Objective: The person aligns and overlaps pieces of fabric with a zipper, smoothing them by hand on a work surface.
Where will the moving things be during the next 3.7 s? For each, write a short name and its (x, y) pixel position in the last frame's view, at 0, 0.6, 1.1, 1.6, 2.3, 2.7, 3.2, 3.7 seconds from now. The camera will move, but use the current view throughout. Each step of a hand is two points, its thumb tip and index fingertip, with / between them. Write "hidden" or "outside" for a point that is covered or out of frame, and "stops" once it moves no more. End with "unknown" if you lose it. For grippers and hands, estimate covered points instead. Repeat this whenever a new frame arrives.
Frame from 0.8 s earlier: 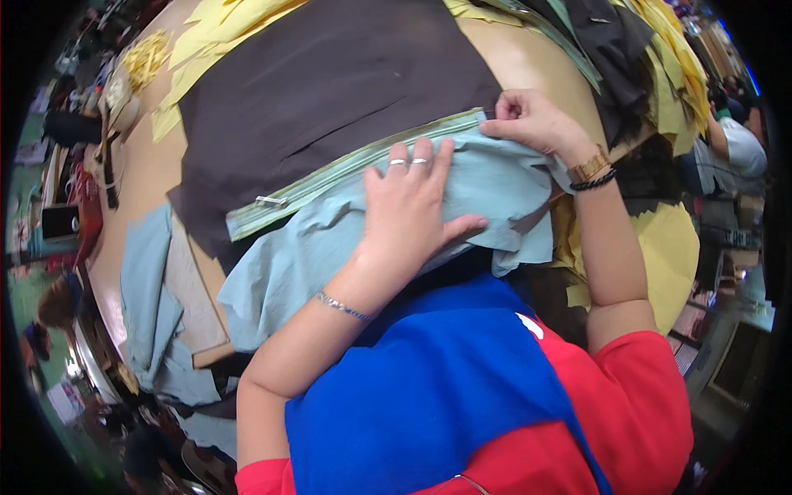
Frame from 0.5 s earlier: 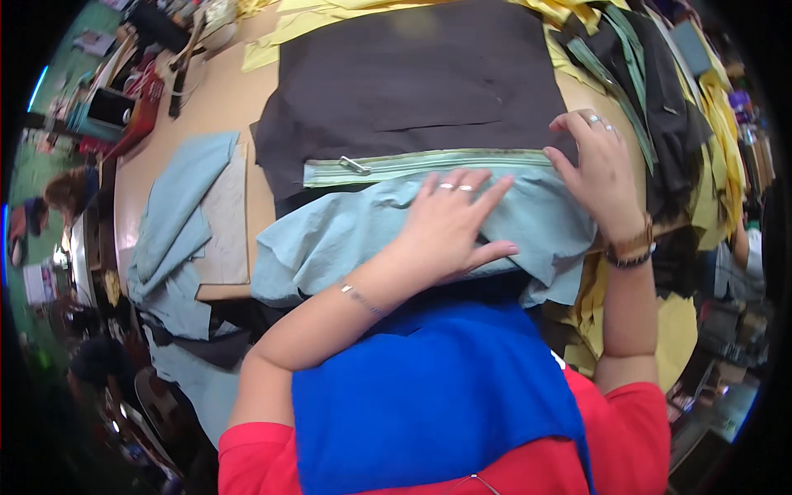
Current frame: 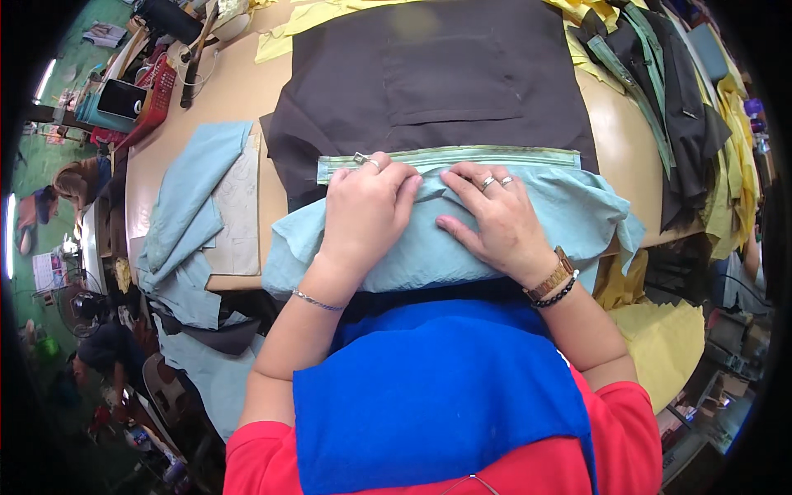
left hand: (415, 181)/(407, 175) (410, 171)/(393, 172) (390, 181)/(381, 178) (374, 174)/(363, 172) (377, 173)/(364, 174) (374, 173)/(362, 173) (343, 181)/(335, 179) (344, 178)/(334, 179)
right hand: (446, 219)/(448, 177) (446, 222)/(447, 175) (417, 241)/(423, 179) (418, 237)/(421, 180) (404, 235)/(405, 178) (394, 238)/(393, 179) (389, 234)/(390, 175) (389, 233)/(390, 174)

